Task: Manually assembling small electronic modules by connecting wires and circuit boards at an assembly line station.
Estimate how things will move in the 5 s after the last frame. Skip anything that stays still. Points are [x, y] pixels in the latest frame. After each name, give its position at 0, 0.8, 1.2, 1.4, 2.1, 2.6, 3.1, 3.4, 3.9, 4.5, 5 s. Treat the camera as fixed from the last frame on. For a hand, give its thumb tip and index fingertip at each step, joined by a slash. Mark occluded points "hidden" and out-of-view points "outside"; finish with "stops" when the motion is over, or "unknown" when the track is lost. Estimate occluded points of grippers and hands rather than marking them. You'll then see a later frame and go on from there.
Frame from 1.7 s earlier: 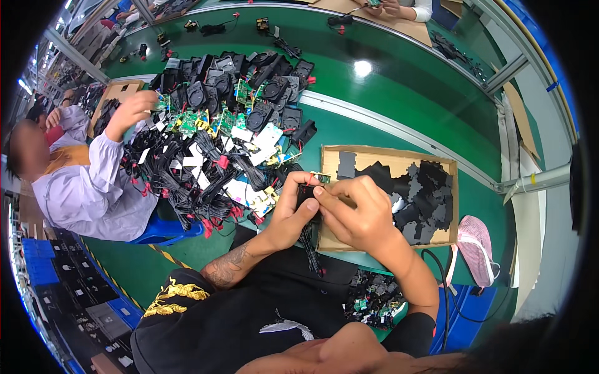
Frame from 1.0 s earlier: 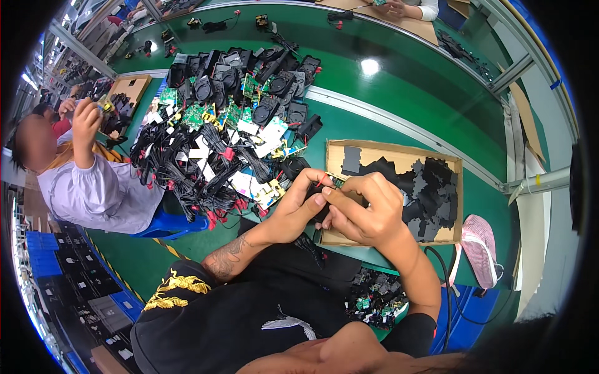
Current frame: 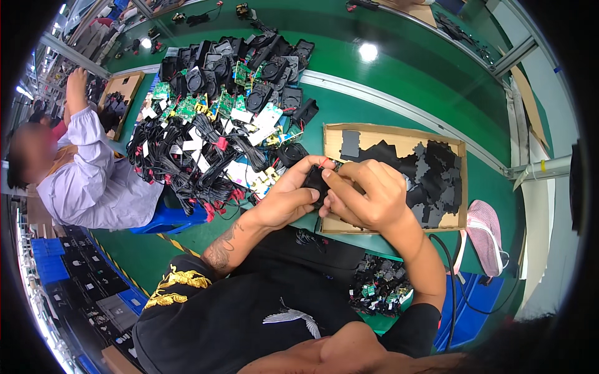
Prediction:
black power adapter with wired circuit board and cable: [318, 183] [320, 186] [317, 191] [319, 192] [326, 210] [295, 205] [292, 176] [296, 183] [303, 194] stops
left hand: [318, 196]/[332, 162] [309, 173]/[334, 165] [310, 169]/[339, 170] [312, 171]/[335, 166] [305, 215]/[315, 213] [279, 188]/[291, 171] [287, 162]/[285, 146] [296, 169]/[295, 156] [304, 186]/[307, 166] [306, 189]/[301, 182] [302, 192]/[302, 184]
right hand: [336, 189]/[332, 173] [331, 187]/[327, 166] [329, 185]/[328, 176] [331, 186]/[328, 173] [326, 232]/[321, 192] [310, 225]/[313, 185] [304, 204]/[307, 170] [308, 206]/[308, 179] [309, 207]/[312, 180] [309, 212]/[311, 184] [313, 207]/[315, 189]

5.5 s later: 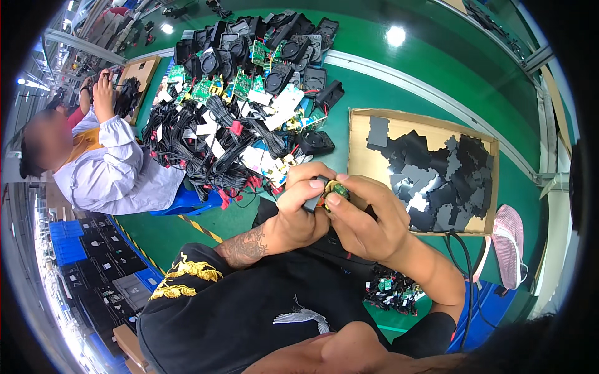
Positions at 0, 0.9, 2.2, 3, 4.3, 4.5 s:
black power adapter with wired circuit board and cable: [326, 193] [325, 191] outside [308, 3] [211, 9] [211, 9]
left hand: [336, 188]/[319, 187] [340, 207]/[321, 174] unknown
right hand: [336, 202]/[333, 195] [335, 204]/[328, 182] [330, 186]/[341, 178] [324, 187]/[334, 182] [339, 188]/[343, 177] [338, 187]/[342, 177]

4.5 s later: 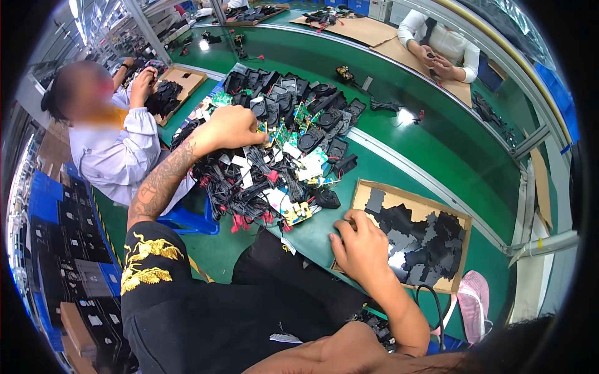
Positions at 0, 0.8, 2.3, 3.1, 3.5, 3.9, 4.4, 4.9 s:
black power adapter with wired circuit board and cable: [266, 134] [227, 67] [334, 273] [403, 278] [325, 280] [278, 289] [282, 276] [286, 282]
left hand: [263, 138]/[243, 135] [218, 81]/[225, 72] [315, 281]/[325, 268] [221, 193]/[216, 183] [218, 188]/[214, 190] [213, 240]/[210, 243] [283, 269]/[282, 254] [283, 263]/[283, 254]
right hand: [335, 237]/[340, 229] [338, 237]/[342, 228] [311, 285]/[317, 259] [427, 322]/[403, 311] [324, 302]/[317, 297] [265, 315]/[275, 306] [284, 290]/[295, 300] [290, 299]/[300, 304]

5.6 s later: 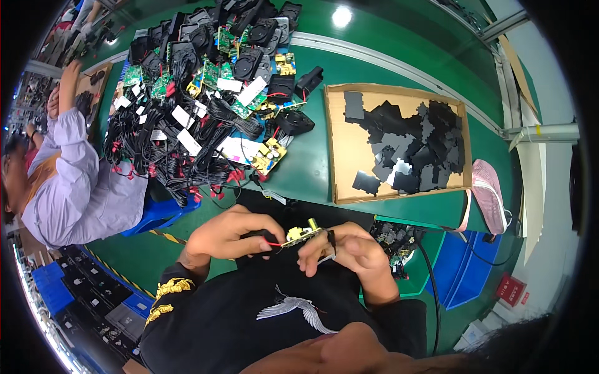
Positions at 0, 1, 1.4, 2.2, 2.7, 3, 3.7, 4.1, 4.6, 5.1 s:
black power adapter with wired circuit board and cable: [295, 237] [278, 200] [292, 186] [285, 183] [302, 179] [302, 186] [302, 190] [287, 211] [290, 219] [273, 222]
black insulating sheet: hidden [396, 126] [383, 152] [338, 223] [301, 204] [295, 210] hidden hidden hidden hidden
left hand: [271, 246]/[276, 240] [266, 208]/[279, 207] [295, 210]/[299, 192] [301, 211]/[293, 187] [312, 225]/[310, 179] [311, 232]/[314, 184] [295, 211]/[311, 200] [282, 230]/[296, 227] [283, 230]/[290, 223] [258, 209]/[262, 190]
right hand: [351, 248]/[300, 250] [394, 132]/[400, 122] [334, 203]/[335, 197] [315, 222]/[327, 199] [324, 201]/[326, 194] [312, 207]/[308, 201] [317, 221]/[313, 182] [309, 225]/[289, 198] [307, 223]/[300, 216] [283, 258]/[291, 220]

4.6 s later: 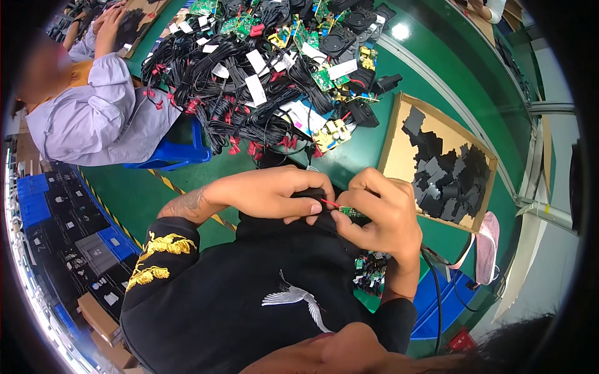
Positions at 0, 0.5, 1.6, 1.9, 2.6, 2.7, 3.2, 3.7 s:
black power adapter with wired circuit board and cable: [329, 203] [316, 201] [321, 196] [327, 200] [329, 200] [327, 203] [329, 211] [329, 200]
left hand: [319, 212]/[324, 207] [299, 183]/[319, 166] [321, 188]/[336, 174] [325, 194]/[340, 176] [322, 193]/[336, 179] [322, 194]/[333, 183] [328, 204]/[329, 197] [333, 206]/[333, 188]
right hand: [345, 213]/[344, 204] [314, 240]/[336, 205] [317, 206]/[339, 184] [320, 212]/[354, 187] [324, 215]/[334, 202] [324, 217]/[335, 201] [324, 221]/[335, 203] [328, 209]/[340, 196]

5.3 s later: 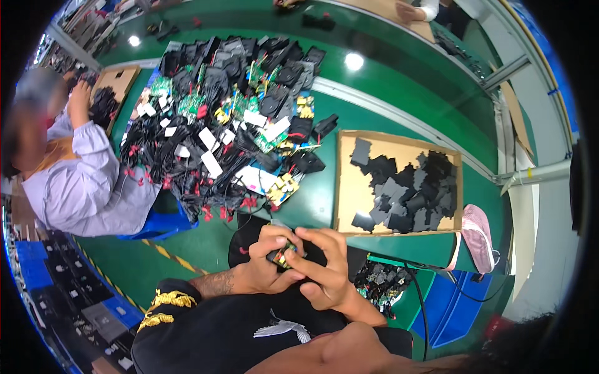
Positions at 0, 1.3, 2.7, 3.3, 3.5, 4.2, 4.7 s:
black power adapter with wired circuit board and cable: [284, 256] hidden [328, 28] stops
black power adapter with wired circuit board and cable: hidden hidden hidden hidden [269, 88] [262, 153] [310, 144]
right hand: [301, 281]/[288, 253] [422, 142]/[422, 142] [417, 144]/[418, 140] [420, 146]/[421, 139] [421, 144]/[419, 136] [419, 148]/[420, 137] [418, 148]/[419, 139]

